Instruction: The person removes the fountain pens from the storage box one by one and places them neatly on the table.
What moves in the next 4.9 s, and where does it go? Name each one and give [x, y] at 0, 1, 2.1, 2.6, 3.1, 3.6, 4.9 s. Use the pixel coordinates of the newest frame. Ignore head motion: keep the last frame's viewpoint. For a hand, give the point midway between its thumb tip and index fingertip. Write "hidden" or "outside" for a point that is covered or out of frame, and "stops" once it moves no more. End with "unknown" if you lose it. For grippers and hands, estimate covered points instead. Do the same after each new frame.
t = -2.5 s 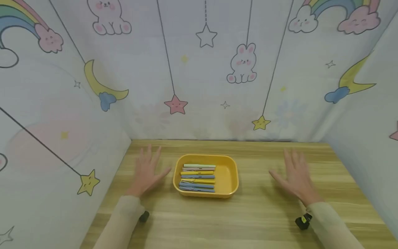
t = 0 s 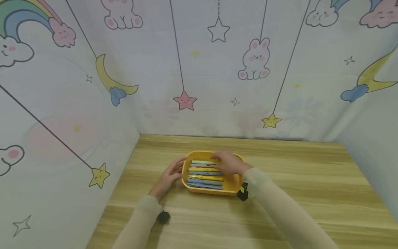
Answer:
pale green fountain pen: [206, 163] [207, 163] [209, 165] [211, 165] [211, 164] [211, 159] [221, 158]
right hand: [209, 162] [207, 164] [209, 164] [210, 163] [211, 160] [212, 160] [224, 156]

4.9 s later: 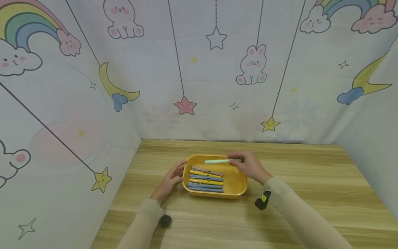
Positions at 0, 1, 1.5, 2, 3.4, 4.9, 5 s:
pale green fountain pen: [221, 161] [242, 158] [256, 156] [263, 160] [264, 165] [268, 163] [268, 163]
right hand: [224, 159] [246, 157] [258, 155] [265, 159] [266, 164] [268, 162] [268, 162]

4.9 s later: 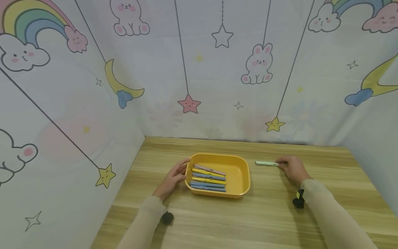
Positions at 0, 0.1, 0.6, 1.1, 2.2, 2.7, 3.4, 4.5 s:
right hand: [272, 163] [272, 163] [272, 161] [266, 154] [231, 155] [220, 157] [213, 162] [211, 169]

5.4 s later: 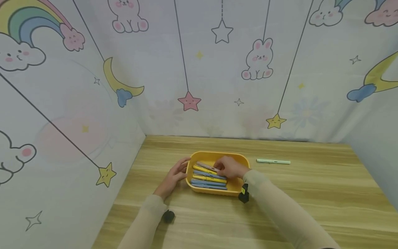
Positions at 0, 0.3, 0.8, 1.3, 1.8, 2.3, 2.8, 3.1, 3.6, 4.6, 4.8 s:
pink fountain pen: [212, 168] [212, 168] [213, 168] [213, 165] [214, 160] [216, 158] [223, 157] [227, 156] [238, 154] [264, 157] [268, 158]
right hand: [212, 170] [213, 170] [214, 169] [215, 167] [215, 161] [219, 158] [227, 157] [231, 156] [243, 154] [268, 157] [272, 159]

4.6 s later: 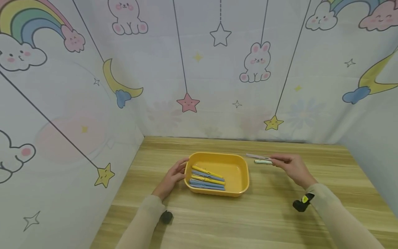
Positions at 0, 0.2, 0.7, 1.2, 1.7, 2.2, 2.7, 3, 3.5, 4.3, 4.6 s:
pink fountain pen: [262, 158] [265, 159] [270, 165] [272, 169] stops
right hand: [266, 158] [269, 160] [274, 165] [274, 168] [274, 169] [272, 169] [273, 168] [273, 168] [272, 168] [264, 158] [253, 157]

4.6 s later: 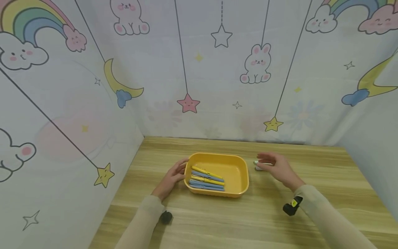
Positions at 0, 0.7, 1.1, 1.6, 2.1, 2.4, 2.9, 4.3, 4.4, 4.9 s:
right hand: [253, 158] [232, 159] [225, 160] [217, 163] [211, 168] [210, 170] [209, 173] stops

